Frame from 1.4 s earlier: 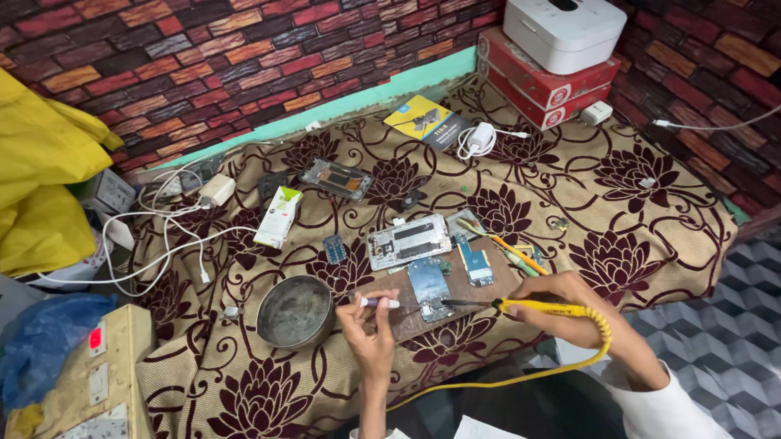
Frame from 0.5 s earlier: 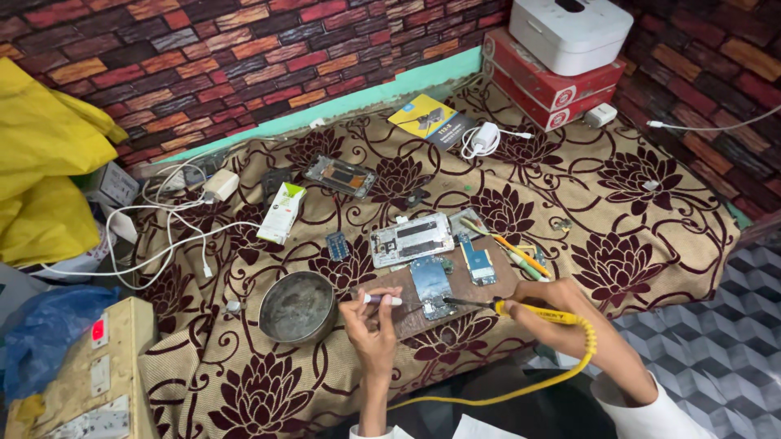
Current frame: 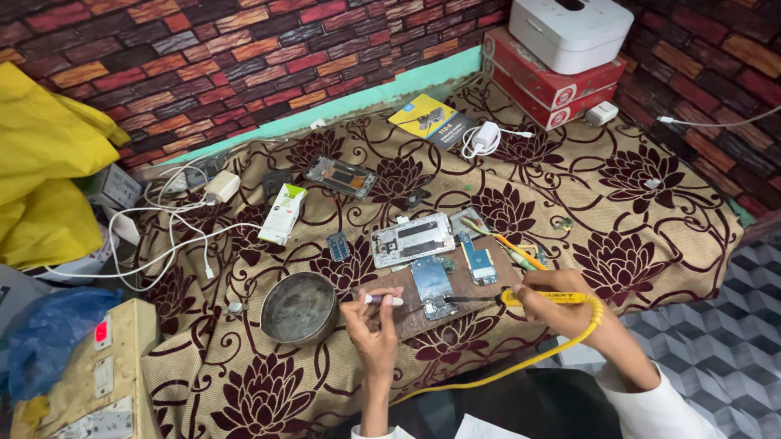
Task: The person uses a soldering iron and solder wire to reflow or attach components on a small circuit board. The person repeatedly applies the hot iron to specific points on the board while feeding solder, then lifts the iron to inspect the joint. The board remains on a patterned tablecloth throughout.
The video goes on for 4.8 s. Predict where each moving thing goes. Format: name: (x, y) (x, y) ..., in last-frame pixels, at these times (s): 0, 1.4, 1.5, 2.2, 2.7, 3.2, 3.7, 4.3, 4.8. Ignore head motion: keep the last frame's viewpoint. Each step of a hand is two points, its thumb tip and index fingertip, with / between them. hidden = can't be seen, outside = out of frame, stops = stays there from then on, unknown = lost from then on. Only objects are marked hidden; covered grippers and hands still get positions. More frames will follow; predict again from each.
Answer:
right hand: (523, 293)/(524, 304) (521, 297)/(520, 299) (521, 299)/(519, 299) (524, 291)/(533, 304) (525, 291)/(535, 305) (503, 303)/(510, 310) (528, 297)/(523, 299) (526, 292)/(525, 306) (526, 288)/(519, 300)

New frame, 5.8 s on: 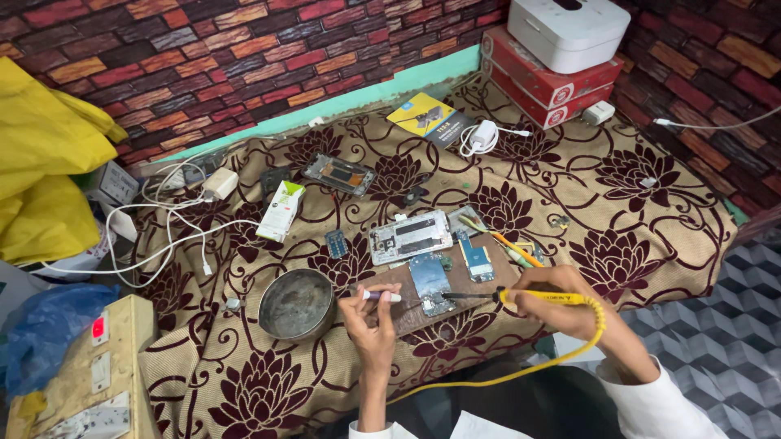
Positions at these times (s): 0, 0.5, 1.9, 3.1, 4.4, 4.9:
right hand: (516, 298)/(516, 305) (526, 284)/(518, 297) (530, 284)/(532, 300) (524, 292)/(527, 307) (522, 292)/(521, 302) (523, 285)/(521, 299)

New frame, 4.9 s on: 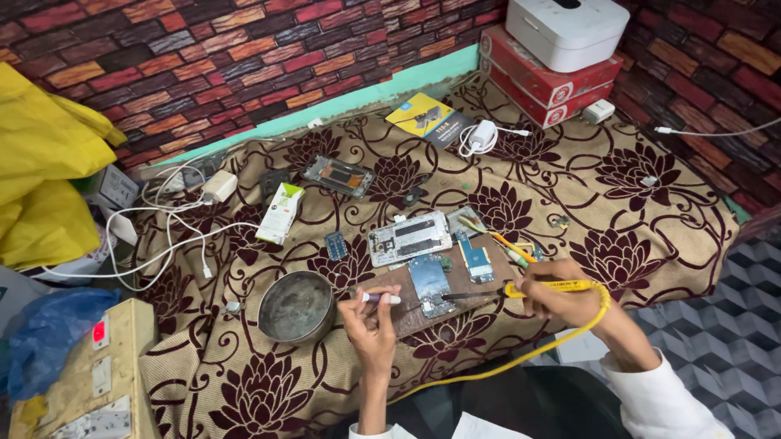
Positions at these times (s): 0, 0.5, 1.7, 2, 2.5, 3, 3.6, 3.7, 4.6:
yellow soldering iron: (528, 288) (531, 285) (492, 365) (494, 357) (498, 352) (503, 351) (499, 346) (502, 343) (514, 340)
right hand: (523, 286)/(521, 299) (528, 281)/(528, 298) (484, 370)/(487, 357) (488, 365)/(489, 352) (491, 356)/(502, 356) (494, 354)/(508, 355) (489, 347)/(498, 343) (494, 348)/(495, 341) (505, 344)/(501, 334)

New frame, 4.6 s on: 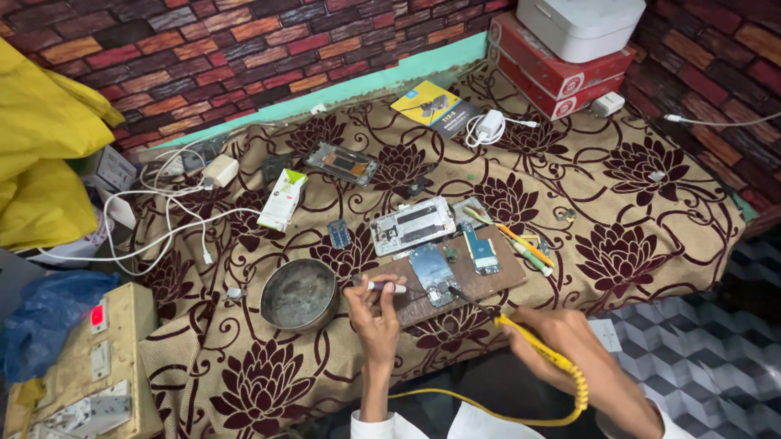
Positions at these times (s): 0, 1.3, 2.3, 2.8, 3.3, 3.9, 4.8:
yellow soldering iron: (520, 332) (533, 280) (536, 270) stops
right hand: (511, 336)/(507, 325) (530, 277)/(527, 293) (532, 269)/(530, 283) (532, 269)/(527, 279) (536, 272)/(533, 284) stops

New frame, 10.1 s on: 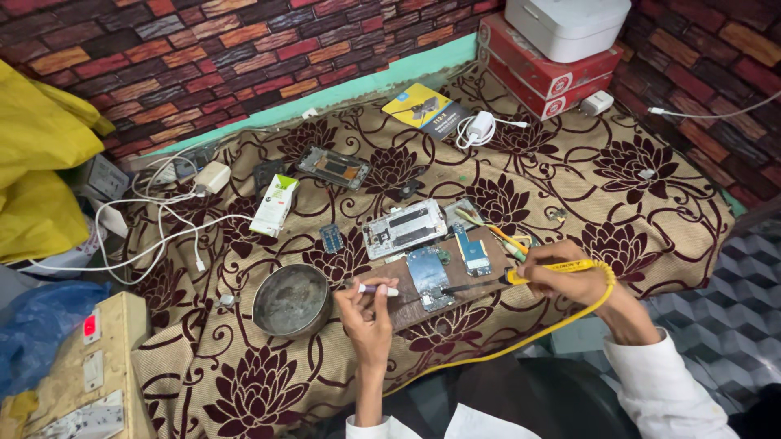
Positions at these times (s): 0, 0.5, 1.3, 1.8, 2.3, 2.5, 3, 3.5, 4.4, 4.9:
yellow soldering iron: (530, 272) (527, 282) (520, 312) (517, 311) (516, 304) (517, 300) (521, 294) (524, 286) (521, 293) (518, 293)
right hand: (525, 273)/(524, 283) (522, 288)/(523, 291) (506, 320)/(504, 296) (503, 319)/(505, 307) (505, 301)/(504, 299) (506, 298)/(506, 299) (514, 303)/(510, 297) (519, 285)/(529, 300) (513, 298)/(515, 301) (509, 288)/(523, 305)

